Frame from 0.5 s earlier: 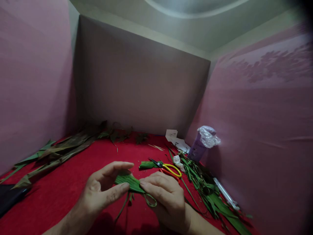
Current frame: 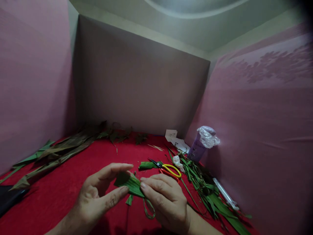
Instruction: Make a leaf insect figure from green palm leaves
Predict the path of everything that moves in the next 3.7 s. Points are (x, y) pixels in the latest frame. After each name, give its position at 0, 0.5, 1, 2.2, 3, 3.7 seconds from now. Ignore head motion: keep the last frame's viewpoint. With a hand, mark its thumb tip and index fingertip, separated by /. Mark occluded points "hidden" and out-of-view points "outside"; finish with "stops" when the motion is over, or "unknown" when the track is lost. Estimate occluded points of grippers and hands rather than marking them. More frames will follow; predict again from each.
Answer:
left hand: (130, 185)/(130, 169) (129, 186)/(128, 166) (125, 179)/(124, 162) (127, 173)/(124, 157) (125, 172)/(125, 161) (138, 191)/(138, 191)
right hand: (150, 194)/(140, 188) (149, 194)/(140, 187) (148, 196)/(140, 187) (142, 191)/(136, 187) (143, 190)/(134, 189) (139, 192)/(140, 201)

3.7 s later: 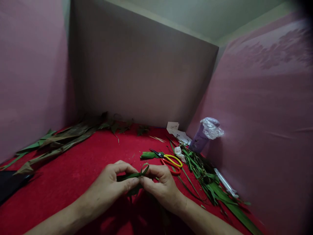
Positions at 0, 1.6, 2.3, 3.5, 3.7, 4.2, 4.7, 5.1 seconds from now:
right hand: (141, 179)/(141, 187) (140, 174)/(142, 179) (140, 173)/(140, 181) (138, 176)/(141, 181) (145, 162)/(139, 179) (139, 173)/(142, 179) (139, 180)/(142, 183) (139, 181)/(141, 185)

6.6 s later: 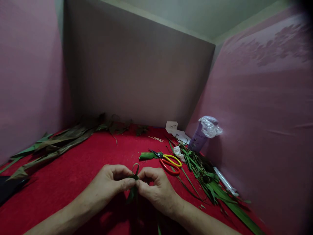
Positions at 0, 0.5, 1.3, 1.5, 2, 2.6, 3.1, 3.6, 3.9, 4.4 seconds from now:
woven green palm leaf figure: (135, 182) (132, 178) (126, 171) (127, 172) (132, 182) (132, 188) stops
left hand: (138, 182)/(136, 184) (133, 171)/(127, 179) (126, 164)/(120, 172) (127, 167)/(122, 172) (132, 175)/(126, 181) (135, 183)/(130, 188) (136, 183)/(133, 186) (136, 181)/(132, 186) (136, 183)/(132, 188) (135, 182)/(131, 183)
right hand: (137, 182)/(139, 190) (148, 157)/(140, 172) (146, 157)/(140, 173) (147, 158)/(139, 174) (142, 166)/(136, 175) (135, 183)/(136, 184) (138, 183)/(141, 185) (136, 179)/(139, 185) (136, 182)/(143, 189) (137, 181)/(145, 189)

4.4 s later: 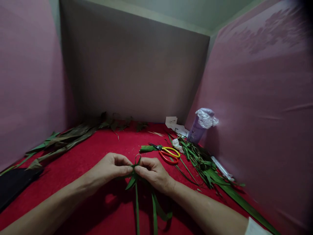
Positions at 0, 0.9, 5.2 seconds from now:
woven green palm leaf figure: (134, 174) (134, 175) (140, 164)
right hand: (136, 169)/(144, 175) (135, 169)/(138, 173) (141, 161)/(144, 164)

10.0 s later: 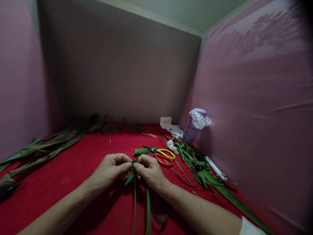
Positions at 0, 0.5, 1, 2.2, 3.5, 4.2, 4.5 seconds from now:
left hand: (135, 164)/(132, 167) (132, 156)/(133, 163) (132, 156)/(130, 165) (134, 161)/(130, 165) (134, 164)/(132, 166) (133, 162)/(129, 167) (133, 161)/(129, 167)
right hand: (133, 164)/(138, 169) (138, 159)/(144, 164) (137, 161)/(142, 166) (136, 160)/(137, 167) (135, 160)/(138, 169) (136, 159)/(135, 168) (133, 164)/(135, 169)

